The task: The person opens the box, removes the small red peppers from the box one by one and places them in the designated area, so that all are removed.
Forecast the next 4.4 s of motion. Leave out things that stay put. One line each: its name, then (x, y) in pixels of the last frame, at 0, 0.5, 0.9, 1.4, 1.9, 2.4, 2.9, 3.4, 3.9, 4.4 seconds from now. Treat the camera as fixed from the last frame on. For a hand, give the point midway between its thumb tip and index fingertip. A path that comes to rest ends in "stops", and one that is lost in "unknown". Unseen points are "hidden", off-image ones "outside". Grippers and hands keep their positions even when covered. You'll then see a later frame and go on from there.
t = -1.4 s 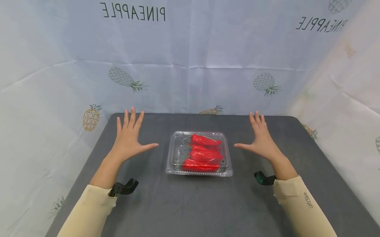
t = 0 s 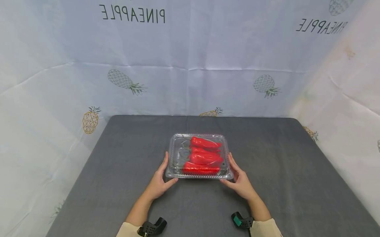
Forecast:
left hand: (172, 167) (172, 166) (171, 167) (171, 167) (172, 168) (172, 167) (171, 167) (170, 159) (171, 135) (173, 134)
right hand: (225, 169) (225, 170) (226, 168) (228, 167) (229, 167) (228, 168) (228, 167) (230, 160) (223, 144) (219, 140)

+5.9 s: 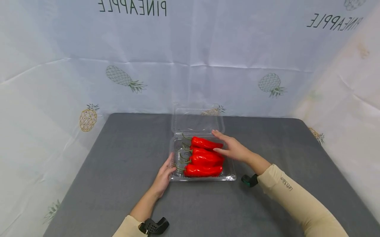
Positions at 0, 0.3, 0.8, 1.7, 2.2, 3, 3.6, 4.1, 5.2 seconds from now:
small red pepper: (206, 144) (206, 144) (205, 144) (204, 144) (204, 143) (221, 134) (239, 125) (239, 130) (238, 134)
right hand: (213, 142) (206, 144) (202, 145) (201, 145) (201, 143) (220, 135) (240, 125) (242, 128) (239, 130)

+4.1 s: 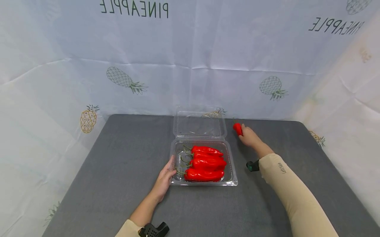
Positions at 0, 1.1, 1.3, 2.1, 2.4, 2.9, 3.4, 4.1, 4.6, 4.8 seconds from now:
right hand: (243, 130) (239, 132) (239, 133) (225, 130) (213, 142) (200, 155) (197, 155) (198, 158) (199, 157) (199, 155)

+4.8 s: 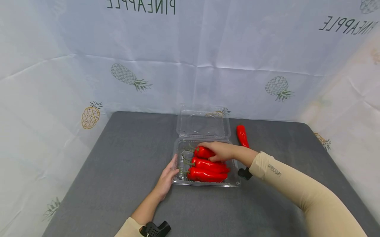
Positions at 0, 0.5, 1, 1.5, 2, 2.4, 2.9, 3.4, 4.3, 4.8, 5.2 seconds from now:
small red pepper: (210, 153) (212, 146) (220, 140) (239, 132) (256, 128) (261, 129) (260, 134) (258, 136) stops
right hand: (203, 155) (203, 146) (215, 141) (239, 130) (258, 127) (264, 128) (261, 134) (260, 137) (262, 134) (251, 130) (230, 138)

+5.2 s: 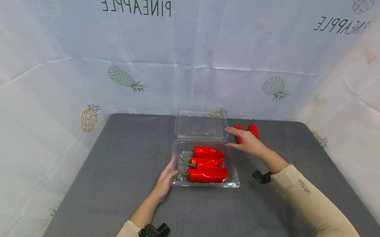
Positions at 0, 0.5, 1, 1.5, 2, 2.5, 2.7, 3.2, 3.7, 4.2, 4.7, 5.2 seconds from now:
small red pepper: (211, 168) (211, 168) (211, 168) (211, 167) (210, 167) (209, 167) (209, 165) (210, 157) (217, 153) (228, 146) (241, 140) (264, 132)
right hand: (228, 139) (214, 151) (207, 164) (204, 168) (205, 169) (204, 169) (203, 167) (205, 160) (215, 153) (229, 148) (243, 143) (267, 132)

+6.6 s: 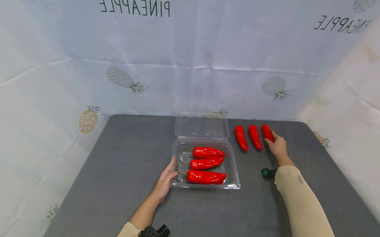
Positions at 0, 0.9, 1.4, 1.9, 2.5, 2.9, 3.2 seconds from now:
right hand: (273, 136) (272, 136) (268, 129) (255, 129) (235, 133) (223, 141) (214, 150)

